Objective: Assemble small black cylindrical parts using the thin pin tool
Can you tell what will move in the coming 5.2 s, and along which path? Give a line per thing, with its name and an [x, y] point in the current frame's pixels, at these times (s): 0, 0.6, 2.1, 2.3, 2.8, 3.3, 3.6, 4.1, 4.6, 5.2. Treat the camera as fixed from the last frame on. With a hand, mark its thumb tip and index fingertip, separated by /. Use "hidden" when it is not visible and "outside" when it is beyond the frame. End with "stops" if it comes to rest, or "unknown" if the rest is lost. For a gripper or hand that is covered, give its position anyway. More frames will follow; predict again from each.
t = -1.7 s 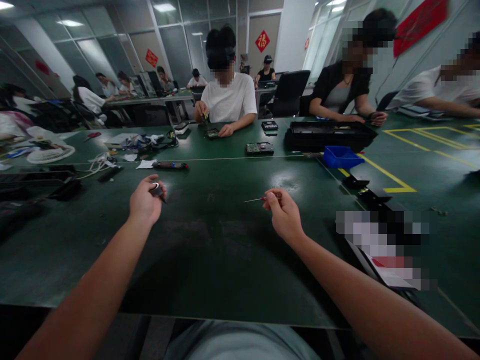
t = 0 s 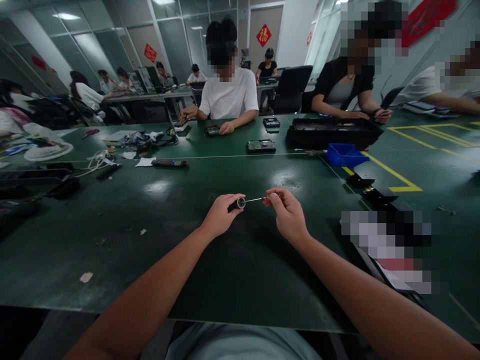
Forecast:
right hand: [271, 193]/[266, 193] [262, 196]/[272, 210] [272, 190]/[267, 195] [275, 186]/[272, 196] [271, 191]/[267, 195] [263, 195]/[267, 206] [261, 200]/[261, 201] [264, 197]/[259, 194] [263, 199]/[259, 197] [273, 188]/[268, 195]

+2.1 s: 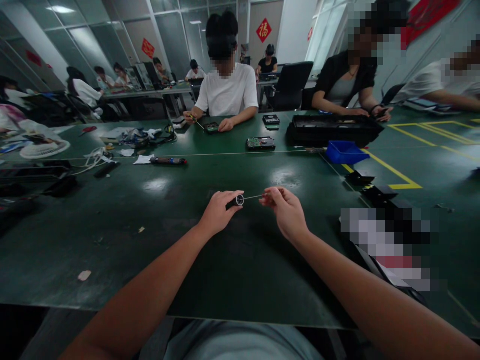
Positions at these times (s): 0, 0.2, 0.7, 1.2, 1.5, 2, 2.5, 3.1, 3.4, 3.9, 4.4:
thin red-handled pin tool: [263, 196] [267, 200] [264, 197] [261, 199] [260, 200] [262, 201] [260, 202] [264, 197] [267, 198] [273, 186] [271, 186]
small black cylinder: [236, 201] [238, 204] [238, 204] [236, 203] [235, 202] [236, 203] [236, 203] [237, 203] [237, 202] [233, 196] [258, 213]
small round cap: hidden hidden hidden hidden hidden hidden hidden [241, 202] [250, 211] [250, 211] [263, 212]
left hand: [240, 206]/[245, 193] [241, 209]/[248, 196] [241, 209]/[246, 195] [240, 209]/[245, 195] [238, 207]/[243, 194] [239, 209]/[244, 196] [239, 208]/[243, 195] [240, 207]/[246, 194] [239, 207]/[244, 194] [239, 201]/[239, 189] [264, 219]/[265, 210]
right hand: [271, 188]/[266, 192] [275, 184]/[271, 194] [270, 188]/[266, 193] [262, 192]/[266, 203] [261, 198]/[260, 198] [264, 195]/[258, 192] [262, 196]/[258, 194] [273, 186]/[267, 193] [276, 184]/[272, 193] [282, 185]/[278, 184] [281, 185]/[276, 184]

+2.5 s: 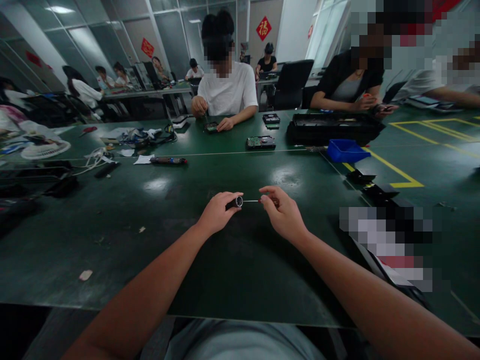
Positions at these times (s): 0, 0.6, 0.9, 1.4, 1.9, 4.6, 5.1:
thin red-handled pin tool: [260, 201] [264, 196] [267, 197] [272, 185] [271, 185] [266, 192] [266, 193]
small black cylinder: [235, 202] [237, 202] [237, 201] [233, 196] [258, 213] hidden hidden
small round cap: hidden [241, 201] [250, 210] [250, 210] [263, 212] hidden hidden
left hand: [239, 207]/[243, 195] [240, 206]/[245, 193] [239, 206]/[244, 194] [239, 201]/[239, 188] [264, 218]/[265, 209] unknown
right hand: [262, 196]/[258, 193] [273, 185]/[267, 192] [276, 183]/[272, 192] [282, 184]/[278, 183] [281, 184]/[276, 183] [274, 186]/[269, 188] [273, 186]/[269, 189]

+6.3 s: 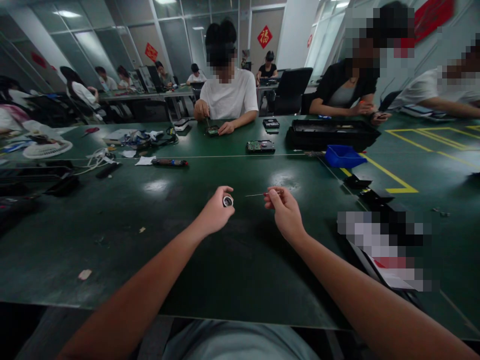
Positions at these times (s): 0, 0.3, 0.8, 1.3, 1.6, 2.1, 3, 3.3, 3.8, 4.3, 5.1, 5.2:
thin red-handled pin tool: [265, 194] [262, 203] [264, 198] [260, 199] [259, 203] [257, 202] [257, 200] stops
small black cylinder: [227, 201] [237, 209] [235, 206] [235, 205] [235, 206] [233, 205] [233, 205] [234, 203] [234, 205] [235, 206] [218, 193] [223, 198]
left hand: [229, 208]/[233, 191] [237, 214]/[244, 205] [239, 211]/[242, 199] [239, 210]/[243, 198] [238, 210]/[243, 197] [237, 210]/[241, 196] [237, 210]/[241, 196] [238, 207]/[243, 194] [238, 209]/[243, 196] [237, 210]/[243, 198] [231, 195]/[227, 195] [234, 203]/[232, 200]
right hand: [270, 190]/[267, 191] [265, 191]/[264, 200] [272, 190]/[268, 193] [268, 193]/[264, 194] [261, 195]/[271, 212] [258, 200]/[259, 202] [263, 196]/[262, 196] [270, 189]/[265, 193] [272, 190]/[267, 194] [266, 197]/[263, 197] stops

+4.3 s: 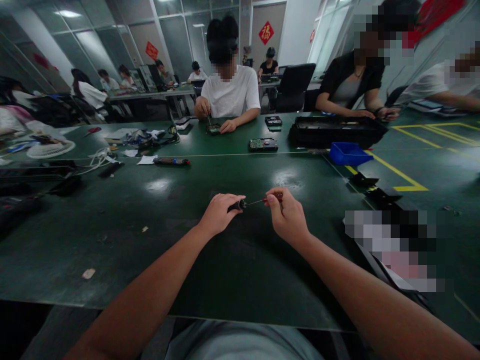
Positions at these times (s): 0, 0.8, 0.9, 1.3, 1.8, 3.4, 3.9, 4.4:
small black cylinder: [238, 205] [220, 192] [226, 198] [235, 209] hidden hidden hidden hidden
left hand: [240, 210]/[246, 197] [234, 194]/[229, 194] [236, 203]/[235, 200] [240, 215]/[241, 210] [214, 190]/[217, 191] unknown

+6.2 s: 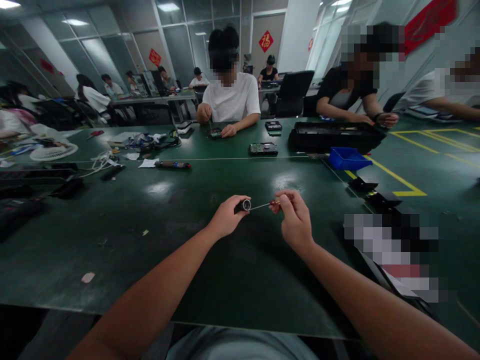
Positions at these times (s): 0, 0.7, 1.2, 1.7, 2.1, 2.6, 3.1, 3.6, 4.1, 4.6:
left hand: [247, 211]/[252, 199] [248, 212]/[253, 199] [248, 212]/[252, 200] [247, 211]/[251, 198] [249, 213]/[256, 200] [248, 213]/[253, 200] [248, 214]/[253, 202] [245, 207]/[244, 196] [247, 212]/[247, 213] [251, 219]/[250, 216]
right hand: [281, 195]/[274, 197] [270, 196]/[276, 213] [270, 199]/[267, 202] [273, 198]/[269, 195] [283, 187]/[277, 194] [281, 190]/[276, 195] stops

